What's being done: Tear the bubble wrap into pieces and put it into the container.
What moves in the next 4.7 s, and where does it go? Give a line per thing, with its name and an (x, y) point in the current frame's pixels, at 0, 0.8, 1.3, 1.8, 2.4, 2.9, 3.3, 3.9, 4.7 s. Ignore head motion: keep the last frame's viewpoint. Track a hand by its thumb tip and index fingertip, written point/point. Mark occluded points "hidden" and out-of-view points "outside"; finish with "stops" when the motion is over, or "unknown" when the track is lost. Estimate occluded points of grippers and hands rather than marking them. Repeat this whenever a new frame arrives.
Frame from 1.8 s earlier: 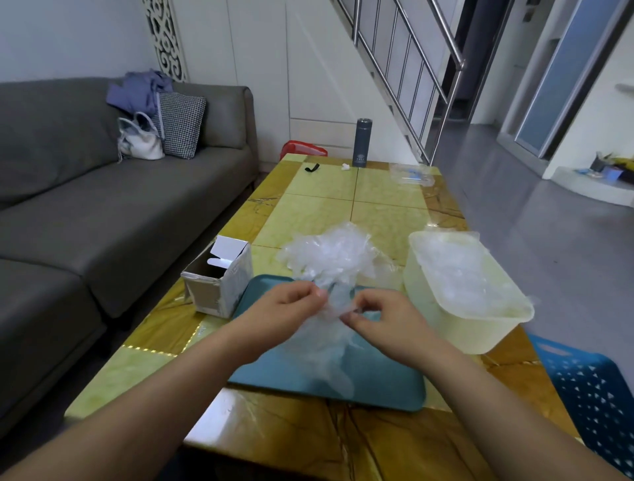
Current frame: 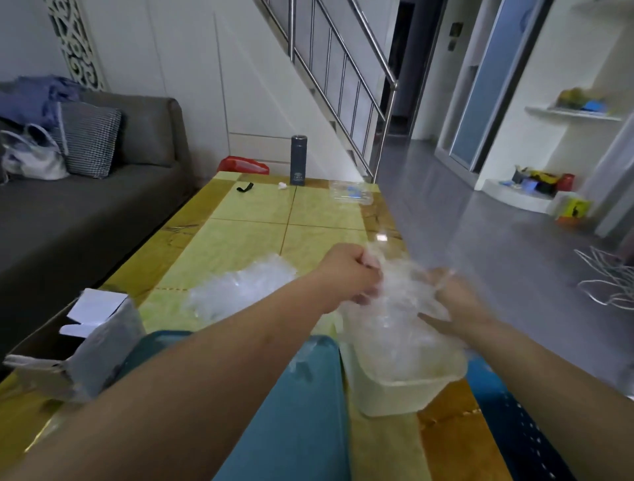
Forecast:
pile of clear plastic gloves: (241, 288) (241, 288) (241, 288) (249, 301) (276, 292) (240, 353) (218, 406) (246, 381) (210, 419)
clear plastic glove: (396, 312) (381, 306) (368, 320) hidden hidden hidden hidden hidden hidden
left hand: (377, 274)/(376, 273) (358, 281)/(359, 269) (257, 364)/(263, 331) (245, 331)/(236, 330) (282, 328)/(281, 289) (245, 369)/(255, 327) (202, 408)/(197, 367) (239, 391)/(233, 396) (249, 401)/(237, 394)
right hand: (417, 309)/(426, 287) (359, 341)/(362, 304) (372, 325)/(368, 307) (274, 310)/(293, 285) (278, 283)/(298, 281) (247, 321)/(253, 311) (250, 394)/(262, 343) (256, 412)/(268, 400) (255, 399)/(251, 396)

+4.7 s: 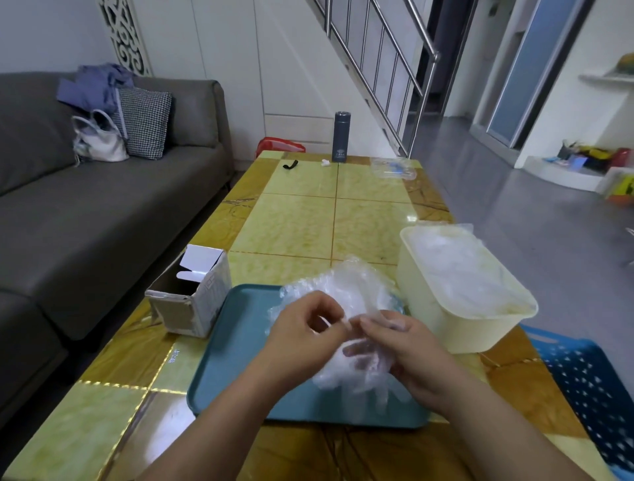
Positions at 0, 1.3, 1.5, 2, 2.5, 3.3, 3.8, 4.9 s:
clear plastic glove: (367, 362) (398, 396) (404, 387) (391, 397) (403, 392) (402, 411) (349, 397) (475, 246)
left hand: (354, 323)/(342, 318) (342, 336)/(335, 307) (337, 339)/(334, 327) (359, 331)/(354, 329) (351, 331)/(327, 303) (303, 293)/(299, 289) (321, 334)/(326, 338) (469, 212)/(479, 208)
right hand: (359, 322)/(349, 324) (367, 359)/(365, 347) (399, 307)/(376, 331) (371, 337)/(359, 330) (388, 337)/(384, 337) (382, 361)/(365, 337) (395, 372)/(368, 345) (483, 247)/(480, 244)

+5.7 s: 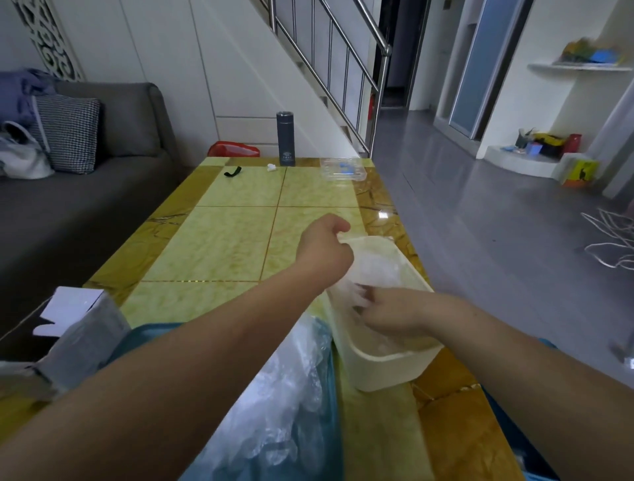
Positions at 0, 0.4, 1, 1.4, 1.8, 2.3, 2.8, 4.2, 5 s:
clear plastic glove: (367, 283) (366, 304) hidden hidden hidden hidden hidden hidden hidden
clear plastic glove: hidden hidden hidden hidden (266, 438) (226, 476) outside (305, 384) (388, 310)
left hand: (341, 250)/(346, 228) (357, 337)/(331, 278) (219, 416)/(228, 398) (200, 380)/(206, 385) (221, 449)/(226, 448) (209, 390)/(212, 385) (225, 379)/(228, 377) (179, 409)/(222, 391) (368, 258)/(366, 248)
right hand: (352, 308)/(354, 280) (351, 352)/(354, 338) (257, 391)/(239, 355) (256, 353)/(271, 383) (251, 370)/(261, 382) (250, 385)/(239, 394) (245, 417)/(254, 426) (344, 290)/(350, 306) (389, 253)/(391, 253)

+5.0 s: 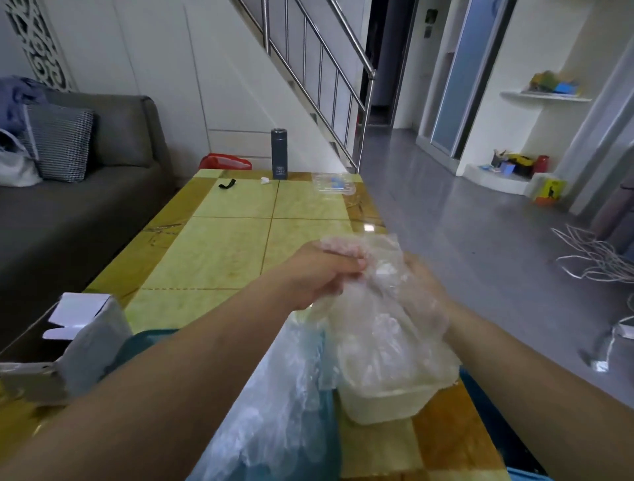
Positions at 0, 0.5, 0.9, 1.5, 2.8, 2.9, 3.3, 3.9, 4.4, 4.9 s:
clear plastic glove: (384, 312) (391, 339) (368, 317) hidden hidden hidden hidden hidden hidden hidden
clear plastic glove: hidden hidden hidden hidden outside outside outside outside (302, 379) (377, 317)
left hand: (367, 266)/(365, 258) (370, 292)/(366, 277) (301, 309)/(301, 298) (232, 372)/(231, 366) (226, 366)/(220, 375) (222, 365)/(206, 374) (235, 401)/(228, 390) (214, 457)/(224, 438) (253, 355)/(274, 361) (377, 257)/(372, 264)
right hand: (384, 263)/(385, 262) (384, 292)/(368, 285) (349, 352)/(343, 334) (268, 335)/(263, 333) (257, 402)/(256, 408) (254, 384)/(252, 390) (258, 386)/(249, 395) (265, 402)/(263, 415) (373, 265)/(388, 278) (389, 296)/(402, 296)

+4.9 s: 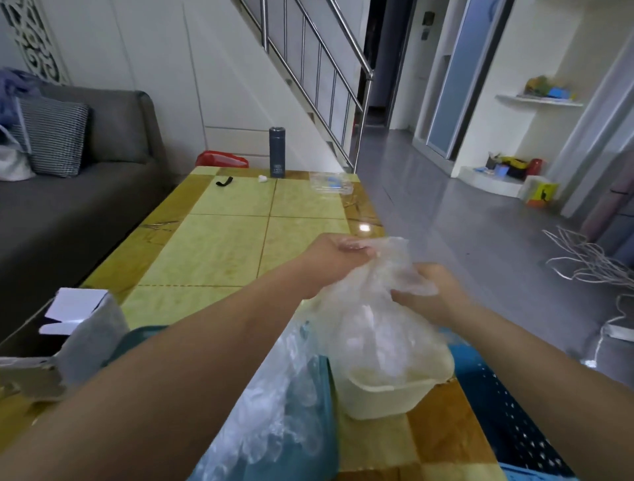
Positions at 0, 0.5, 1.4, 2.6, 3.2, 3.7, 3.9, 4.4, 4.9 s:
clear plastic glove: (374, 312) (385, 342) (388, 333) hidden hidden hidden hidden hidden hidden
clear plastic glove: hidden hidden hidden (283, 469) (248, 466) (222, 467) (228, 464) (255, 404) (338, 298)
left hand: (374, 254)/(369, 261) (363, 285)/(362, 282) (235, 408)/(236, 409) (216, 390)/(214, 390) (216, 413)/(213, 371) (191, 368)/(226, 384) (207, 405)/(217, 402) (179, 362)/(199, 365) (319, 251)/(332, 253)
right hand: (385, 292)/(398, 292) (371, 293)/(359, 289) (279, 313)/(289, 333) (264, 382)/(258, 395) (250, 395)/(240, 405) (260, 379)/(251, 391) (265, 375)/(256, 385) (326, 292)/(317, 302) (391, 262)/(388, 281)

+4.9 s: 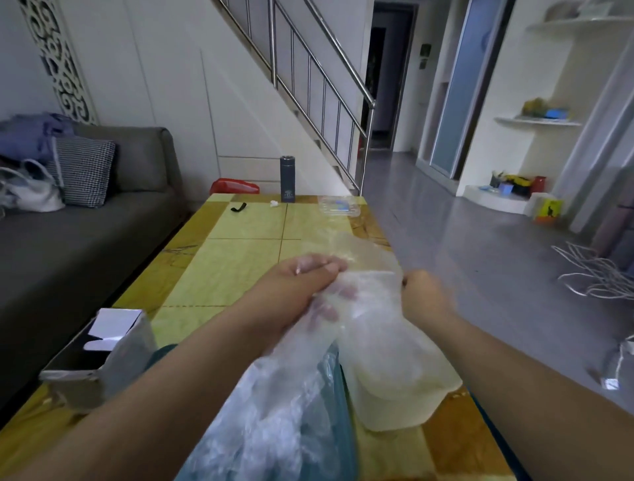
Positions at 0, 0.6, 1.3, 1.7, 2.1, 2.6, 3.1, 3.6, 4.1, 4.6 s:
clear plastic glove: (352, 312) (405, 336) (377, 323) (390, 334) hidden hidden hidden hidden hidden hidden
clear plastic glove: hidden hidden hidden hidden hidden outside (297, 467) (280, 455) (260, 435) (346, 334)
left hand: (335, 271)/(346, 272) (374, 309)/(368, 293) (302, 351)/(300, 334) (246, 424)/(238, 431) (246, 384)/(250, 387) (257, 409)/(259, 387) (236, 391)/(222, 399) (240, 377)/(229, 403) (231, 391)/(243, 383) (279, 337)/(293, 339)
right hand: (399, 280)/(397, 297) (442, 274)/(423, 257) (363, 365)/(364, 345) (302, 345)/(291, 340) (252, 373)/(271, 360) (292, 398)/(290, 407) (284, 406)/(279, 408) (282, 411)/(281, 413) (280, 379)/(275, 384) (389, 275)/(408, 295)

